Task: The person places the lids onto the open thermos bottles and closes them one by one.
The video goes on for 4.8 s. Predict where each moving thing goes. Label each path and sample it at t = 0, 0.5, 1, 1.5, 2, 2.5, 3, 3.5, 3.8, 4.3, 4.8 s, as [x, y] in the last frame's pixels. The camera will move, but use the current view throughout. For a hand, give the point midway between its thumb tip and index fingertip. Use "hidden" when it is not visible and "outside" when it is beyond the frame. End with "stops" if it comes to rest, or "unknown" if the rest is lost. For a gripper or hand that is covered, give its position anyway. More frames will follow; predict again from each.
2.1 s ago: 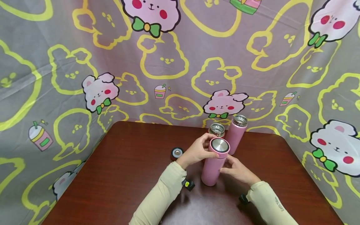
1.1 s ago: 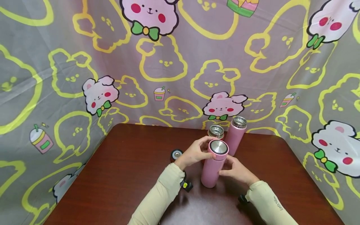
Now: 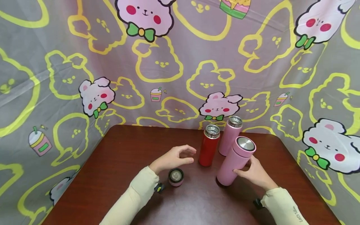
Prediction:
pink thermos with lid: [234, 162] [252, 152] [257, 145] [259, 143] [258, 143] [259, 142] stops
left hand: [195, 156] [174, 155] [161, 157] [158, 156] [158, 157] [161, 157] [171, 163] [182, 172] [184, 177] [182, 181] [179, 180]
right hand: [235, 162] [253, 152] [260, 145] [262, 143] [261, 142] [262, 144] [248, 161] [236, 142] [231, 136] [232, 131] [232, 133]

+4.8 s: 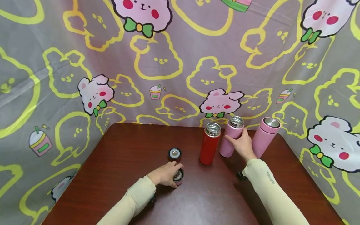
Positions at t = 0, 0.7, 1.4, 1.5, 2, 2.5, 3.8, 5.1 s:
pink thermos bottle: [231, 137] [235, 154] [219, 165] [217, 165] [212, 161] stops
pink thermos lid: [177, 176] [176, 173] [178, 162] [179, 160] [180, 153] [183, 151] [184, 145] [193, 145]
left hand: [180, 179] [178, 176] [179, 163] [180, 161] [183, 154] [186, 151] [186, 144] [194, 145]
right hand: [233, 132] [236, 148] [220, 159] [218, 159] [212, 155] [210, 156] [215, 159] [217, 157]

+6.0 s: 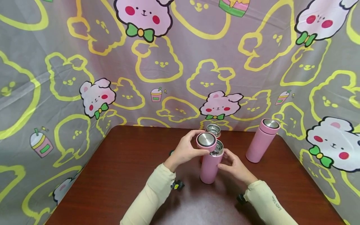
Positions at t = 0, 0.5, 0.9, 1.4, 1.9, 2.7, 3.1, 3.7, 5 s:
pink thermos lid: [206, 142] [213, 141] [215, 142] stops
left hand: [207, 142] [212, 141] [215, 142] stops

